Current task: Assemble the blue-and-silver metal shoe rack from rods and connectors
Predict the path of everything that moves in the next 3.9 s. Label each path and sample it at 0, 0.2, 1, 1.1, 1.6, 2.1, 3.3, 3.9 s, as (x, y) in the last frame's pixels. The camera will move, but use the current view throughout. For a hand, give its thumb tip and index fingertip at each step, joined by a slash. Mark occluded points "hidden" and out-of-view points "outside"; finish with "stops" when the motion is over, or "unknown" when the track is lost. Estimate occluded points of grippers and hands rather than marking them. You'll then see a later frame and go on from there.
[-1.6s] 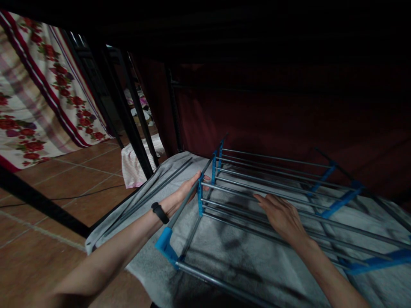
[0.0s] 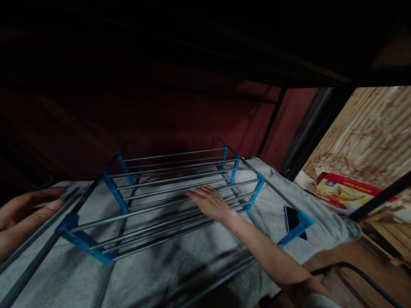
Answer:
blue-and-silver metal shoe rack: (186, 205) (186, 204) (189, 201) (189, 200) (192, 199) stops
right hand: (192, 201)/(186, 195) (193, 202)/(187, 197) (277, 173)/(270, 169) (280, 172)/(274, 170) (262, 181)/(261, 184) (261, 182)/(260, 184) (261, 189)/(255, 185) (261, 190)/(253, 184)

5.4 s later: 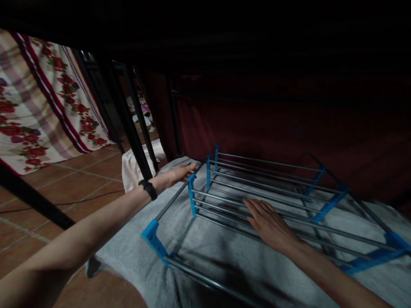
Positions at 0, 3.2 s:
right hand: (251, 216)/(243, 202) (240, 201)/(244, 200)

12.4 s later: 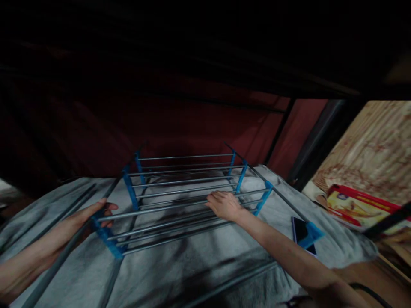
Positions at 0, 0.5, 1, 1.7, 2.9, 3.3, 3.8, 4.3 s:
right hand: (205, 204)/(210, 203) (205, 204)/(210, 203) (209, 208)/(203, 199) (193, 226)/(188, 219) (185, 224)/(186, 224) stops

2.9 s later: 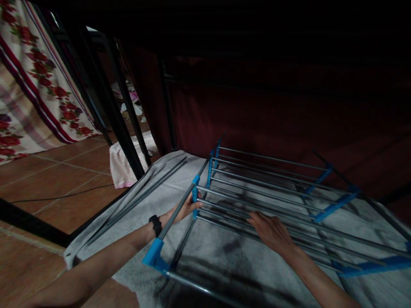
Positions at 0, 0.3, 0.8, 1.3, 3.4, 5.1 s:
blue-and-silver metal shoe rack: (263, 210) (263, 210) (264, 210) (265, 211) (271, 222) (270, 209)
left hand: (202, 204)/(200, 202) (203, 203)/(200, 201) (203, 202)/(202, 201) (204, 202)/(202, 201) (195, 190)/(194, 187) unknown
right hand: (251, 221)/(252, 222) (252, 221)/(253, 223) (251, 220)/(252, 223) (251, 218)/(251, 223) (275, 227)/(267, 213) (255, 207)/(259, 204)

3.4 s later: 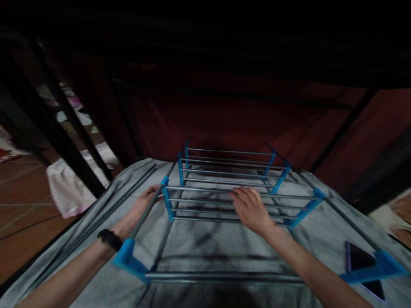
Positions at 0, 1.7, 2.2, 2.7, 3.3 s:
blue-and-silver metal shoe rack: (232, 202) (232, 193) (235, 192) (231, 201) (231, 203)
right hand: (236, 205)/(229, 196) (220, 194)/(224, 191) (246, 222)/(240, 212) (241, 277)/(235, 265) (230, 284)/(227, 275)

